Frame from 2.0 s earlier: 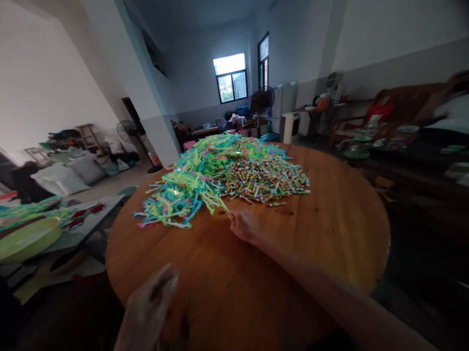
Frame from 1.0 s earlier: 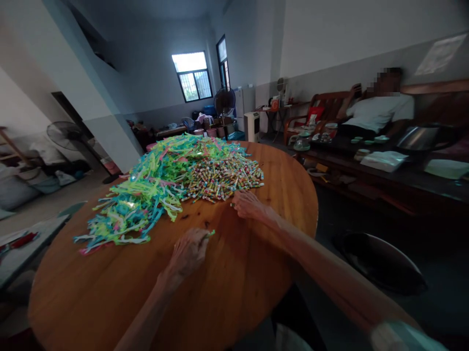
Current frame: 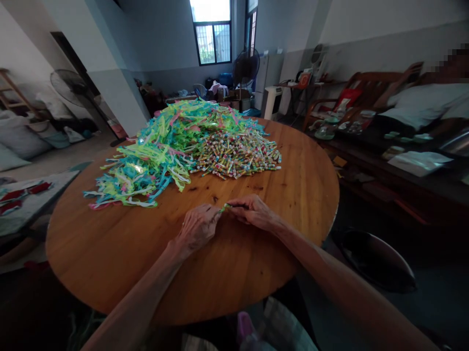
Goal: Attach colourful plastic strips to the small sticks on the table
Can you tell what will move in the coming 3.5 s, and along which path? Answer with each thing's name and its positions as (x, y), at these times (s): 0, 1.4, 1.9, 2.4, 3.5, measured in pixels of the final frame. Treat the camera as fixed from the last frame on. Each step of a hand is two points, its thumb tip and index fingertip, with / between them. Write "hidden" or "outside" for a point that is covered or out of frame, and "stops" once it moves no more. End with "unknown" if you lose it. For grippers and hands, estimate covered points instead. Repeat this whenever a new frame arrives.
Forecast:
yellow-green plastic strip: hidden (179, 181) (176, 180) (179, 213) (214, 219)
small patterned stick: hidden hidden (221, 194) (217, 194) (226, 214)
right hand: (229, 210)/(226, 216) (223, 184)/(226, 188) (226, 198)/(227, 198) (220, 204)/(218, 200) (226, 218)/(219, 218)

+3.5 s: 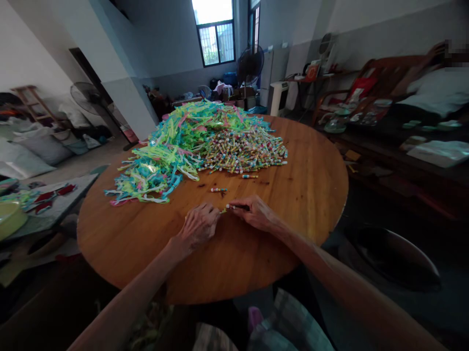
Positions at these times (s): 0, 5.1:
right hand: (233, 210)/(227, 211) (220, 213)/(217, 212)

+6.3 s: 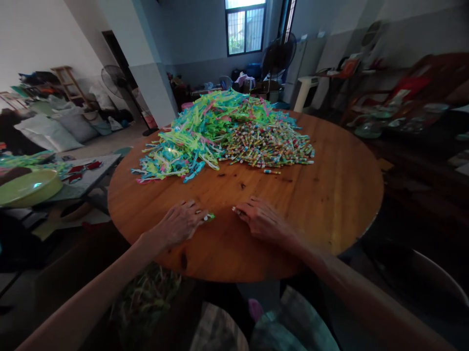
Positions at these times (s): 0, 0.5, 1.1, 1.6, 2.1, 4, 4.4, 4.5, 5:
green and white plastic strip: (207, 216) (214, 211) (227, 207) (226, 212) (134, 241) hidden hidden hidden hidden
blue plastic strip: hidden hidden hidden hidden (192, 172) hidden (233, 201) stops
left hand: (200, 219)/(207, 216) (208, 213)/(209, 215) (221, 212)/(222, 217) (218, 213)/(221, 220) (129, 256)/(135, 246) unknown
right hand: (243, 214)/(238, 214) (230, 210)/(227, 216) (233, 207)/(228, 210) (234, 214)/(227, 215) (259, 179)/(259, 181) (241, 202)/(233, 204) (241, 202)/(235, 206) (241, 203)/(236, 208) (241, 206)/(234, 206)

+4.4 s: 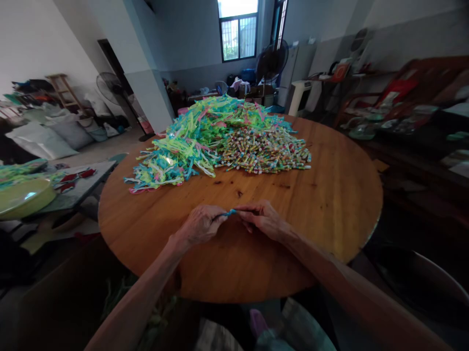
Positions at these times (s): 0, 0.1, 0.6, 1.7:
small patterned stick: (239, 211) (239, 211) (239, 213) (242, 221)
left hand: (224, 218)/(226, 222) (224, 218)/(223, 225) (221, 219)/(215, 228) (227, 222)/(226, 230)
right hand: (237, 213)/(231, 217) (237, 215)/(232, 219) (238, 218)/(230, 217) (244, 226)/(232, 226)

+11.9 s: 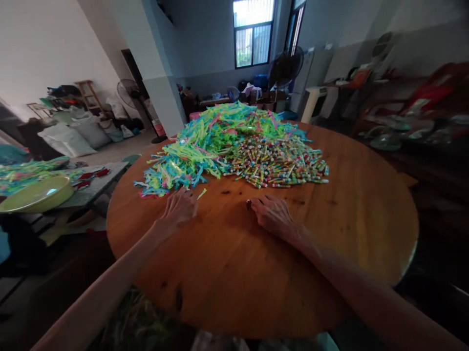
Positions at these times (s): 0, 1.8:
right hand: (257, 206)/(253, 205) (250, 214)/(243, 210)

